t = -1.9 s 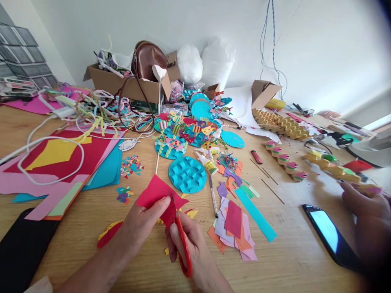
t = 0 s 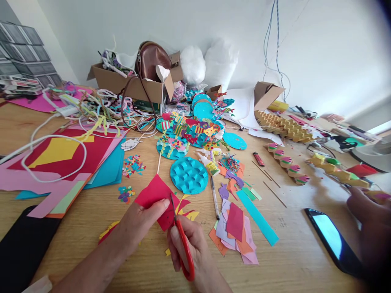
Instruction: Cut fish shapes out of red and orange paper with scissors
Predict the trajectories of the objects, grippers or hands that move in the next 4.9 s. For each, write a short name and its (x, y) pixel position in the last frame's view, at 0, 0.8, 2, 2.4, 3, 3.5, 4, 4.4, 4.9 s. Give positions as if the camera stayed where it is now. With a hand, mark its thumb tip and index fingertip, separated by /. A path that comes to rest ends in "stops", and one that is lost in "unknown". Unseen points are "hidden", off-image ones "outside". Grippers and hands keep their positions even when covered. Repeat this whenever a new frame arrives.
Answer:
red-handled scissors: (181, 233) (178, 234) (176, 235) (176, 235) (204, 248) (206, 194) (222, 186) (212, 191) (208, 192)
piece of red paper: (158, 197) (157, 199) (153, 201) (153, 201) (153, 191) (177, 199) (188, 182) (181, 185) (177, 186)
left hand: (167, 199)/(161, 210) (167, 199)/(160, 209) (165, 202)/(162, 209) (164, 203)/(161, 209) (168, 196)/(164, 204) (180, 208)/(184, 203) (178, 195)/(178, 198) (176, 192)/(179, 192) (175, 191)/(175, 191)
right hand: (172, 220)/(173, 246) (168, 221)/(173, 247) (165, 225)/(171, 250) (166, 225)/(172, 249) (192, 231)/(193, 252) (185, 199)/(196, 194) (201, 185)/(208, 185) (192, 190)/(199, 190) (192, 189)/(198, 191)

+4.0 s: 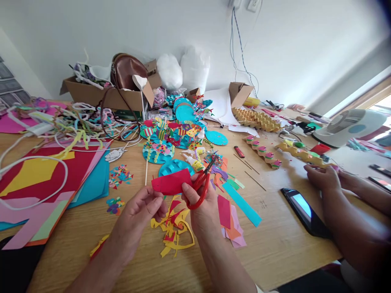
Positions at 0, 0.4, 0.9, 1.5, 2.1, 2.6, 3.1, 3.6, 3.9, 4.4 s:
red-handled scissors: (202, 181) (194, 187) (191, 189) (183, 236) (180, 233) (181, 234) stops
piece of red paper: (172, 182) (166, 186) (163, 188) (158, 191) (161, 194) (162, 195) (164, 196) stops
left hand: (163, 196)/(164, 199) (162, 194)/(165, 193) (161, 193)/(162, 194) (155, 191)/(157, 197) (157, 195)/(159, 200) (158, 195)/(160, 202) (159, 197)/(161, 201) stops
right hand: (183, 183)/(191, 182) (176, 189)/(184, 188) (176, 189)/(183, 189) (163, 229)/(178, 251) (162, 226)/(176, 248) (164, 226)/(175, 247) (166, 227)/(178, 248) (164, 227)/(179, 248) (162, 231)/(181, 247) (164, 231)/(183, 246)

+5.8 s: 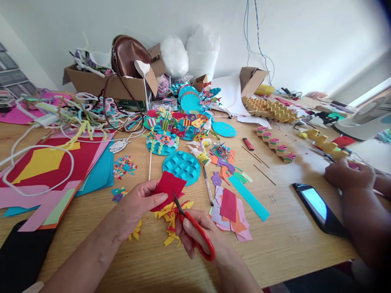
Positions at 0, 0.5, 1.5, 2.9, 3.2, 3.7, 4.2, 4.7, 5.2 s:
left hand: (173, 194)/(177, 187) (173, 198)/(173, 193) (173, 200)/(173, 197) (173, 198)/(169, 194) (172, 197)/(168, 196) (172, 198)/(168, 199) (173, 198)/(170, 193) (173, 195)/(174, 189) (177, 197)/(177, 191)
right hand: (181, 219)/(177, 237) (186, 223)/(177, 241) (185, 222)/(178, 242) (185, 223)/(178, 242) (187, 223)/(179, 241) (184, 225)/(180, 242) (181, 228)/(183, 244) (179, 223)/(182, 240) (180, 221)/(177, 239)

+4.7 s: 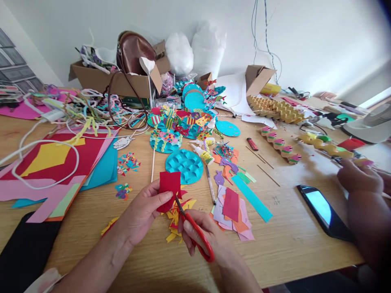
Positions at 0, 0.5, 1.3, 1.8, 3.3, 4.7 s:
piece of red paper: (169, 188) (172, 191) (175, 191) (175, 192) (173, 197) (176, 200)
left hand: (177, 193)/(178, 186) (180, 194)/(181, 188) (183, 191)/(184, 186) (184, 193)/(184, 189) (180, 191)/(180, 187) (183, 194)/(184, 191)

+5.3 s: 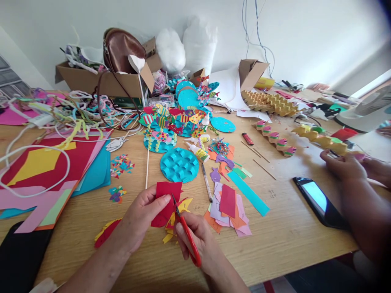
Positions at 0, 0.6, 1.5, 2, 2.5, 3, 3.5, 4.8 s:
red-handled scissors: (186, 230) (185, 231) (183, 231) (189, 237) (195, 245) (196, 246) (198, 251) (199, 252)
piece of red paper: (167, 202) (167, 203) (162, 208) (173, 208) (184, 210) (184, 211) (188, 212) (188, 214)
left hand: (173, 196)/(177, 192) (174, 197)/(179, 193) (169, 190)/(167, 196) (175, 192)/(173, 196) (182, 197)/(182, 199) (181, 200)/(184, 203) (182, 200)/(184, 211) (182, 198)/(188, 200)
right hand: (175, 221)/(182, 241) (170, 222)/(185, 239) (169, 225)/(181, 241) (176, 219)/(180, 240) (184, 221)/(174, 235) (184, 223)/(171, 235) (183, 221)/(176, 238) (186, 223)/(180, 242)

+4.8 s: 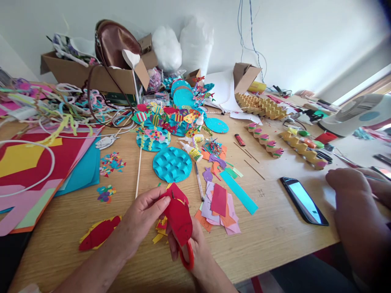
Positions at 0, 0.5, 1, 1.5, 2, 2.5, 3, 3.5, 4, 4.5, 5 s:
red-handled scissors: (189, 251) (187, 247) (184, 240) (182, 237) (180, 234) (178, 234) (178, 234) (177, 234) (178, 232) (186, 221) (180, 225)
piece of red paper: (178, 213) (176, 213) (171, 216) (167, 220) (162, 221) (154, 221) (152, 222) (143, 217) (146, 206) (161, 192) (153, 190)
left hand: (173, 197)/(179, 199) (172, 196)/(175, 197) (169, 196)/(168, 206) (168, 198)/(167, 208) (166, 198)/(165, 208) (167, 195)/(163, 206) (166, 198)/(161, 209) (165, 198)/(158, 207) (159, 190)/(155, 192) (169, 200)/(171, 193) (172, 190)/(169, 197)
right hand: (176, 222)/(170, 242) (177, 221)/(169, 243) (170, 219)/(165, 244) (171, 219)/(170, 242) (171, 223)/(170, 243) (169, 224)/(173, 244) (168, 221)/(174, 245) (164, 223)/(175, 245) (166, 221)/(174, 242) (179, 207)/(171, 226) (173, 213)/(168, 231)

